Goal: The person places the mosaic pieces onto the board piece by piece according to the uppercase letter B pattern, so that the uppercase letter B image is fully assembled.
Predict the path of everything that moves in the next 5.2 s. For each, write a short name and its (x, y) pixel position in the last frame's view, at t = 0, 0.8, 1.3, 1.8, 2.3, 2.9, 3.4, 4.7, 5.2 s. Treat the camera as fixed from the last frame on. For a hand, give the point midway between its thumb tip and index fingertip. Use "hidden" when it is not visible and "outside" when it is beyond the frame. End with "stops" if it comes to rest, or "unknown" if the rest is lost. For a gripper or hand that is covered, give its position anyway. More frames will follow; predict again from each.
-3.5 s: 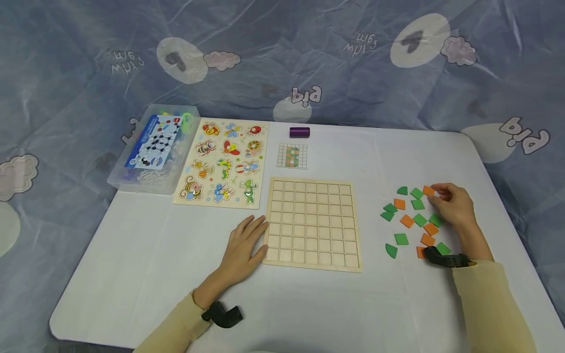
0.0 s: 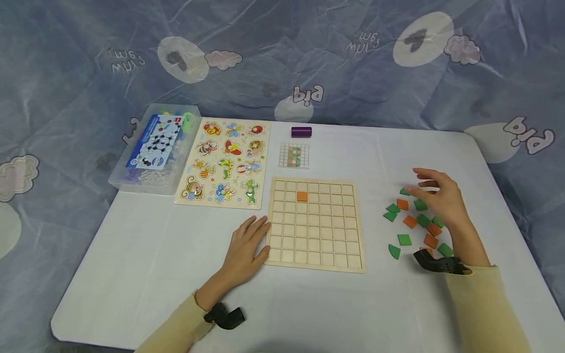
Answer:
green square tile: (420, 194) (420, 194) (420, 194) (421, 193) (423, 191) (399, 184) (333, 191) (314, 197) (313, 198)
right hand: (417, 178) (433, 188) (428, 191) (428, 192) (431, 190) (404, 185) (338, 191) (319, 198) (350, 190)

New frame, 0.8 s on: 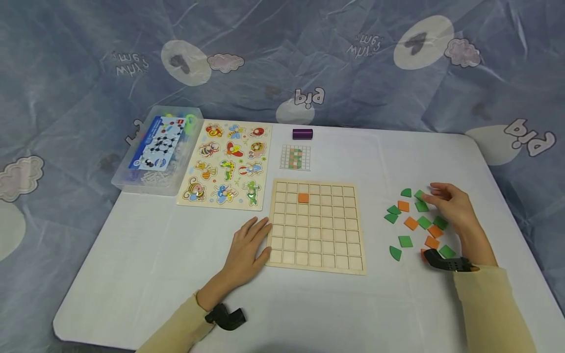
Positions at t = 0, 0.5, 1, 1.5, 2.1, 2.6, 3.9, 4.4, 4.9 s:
green square tile: (420, 195) (421, 195) (421, 194) (424, 192) (400, 186) (334, 192) (315, 198) stops
right hand: (434, 190) (429, 192) (429, 194) (432, 192) (405, 187) (339, 192) (320, 199) (351, 191) (414, 176)

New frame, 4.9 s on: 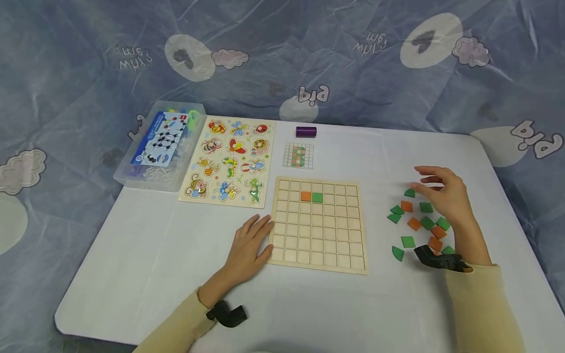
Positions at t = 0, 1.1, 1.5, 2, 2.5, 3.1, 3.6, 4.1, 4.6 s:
green quarter-circle tile: (410, 193) (410, 193) (410, 193) (410, 193) (412, 192) (413, 189) (379, 188) (340, 190) (329, 197)
right hand: (419, 176) (419, 185) (417, 188) (416, 191) (417, 192) (420, 188) (386, 185) (348, 186) (338, 192)

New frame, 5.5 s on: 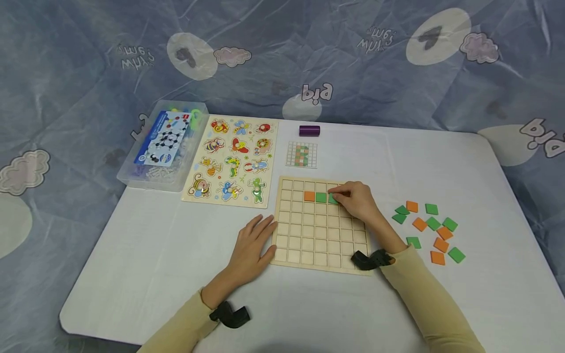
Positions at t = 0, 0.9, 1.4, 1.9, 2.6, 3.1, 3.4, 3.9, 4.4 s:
right hand: (338, 192) (338, 193) (367, 184) (427, 183) (423, 200) (422, 203) (420, 205) (420, 206) (424, 197)

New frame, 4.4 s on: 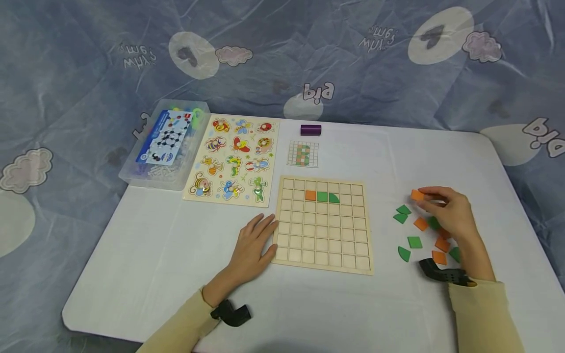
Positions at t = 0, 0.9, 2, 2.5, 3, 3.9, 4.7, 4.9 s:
orange square tile: (418, 196) (339, 207) (334, 208) stops
right hand: (426, 197) (347, 208) (361, 205) (405, 196) (411, 199) (409, 206) stops

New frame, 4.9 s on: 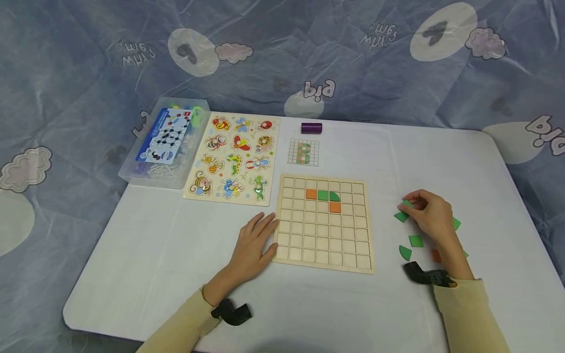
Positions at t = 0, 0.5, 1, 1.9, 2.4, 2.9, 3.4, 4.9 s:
green quarter-circle tile: (406, 204) (407, 200) (366, 205) (335, 218) stops
right hand: (412, 203) (413, 196) (372, 204) (343, 216) (342, 218) (343, 216) (373, 209) (440, 202)

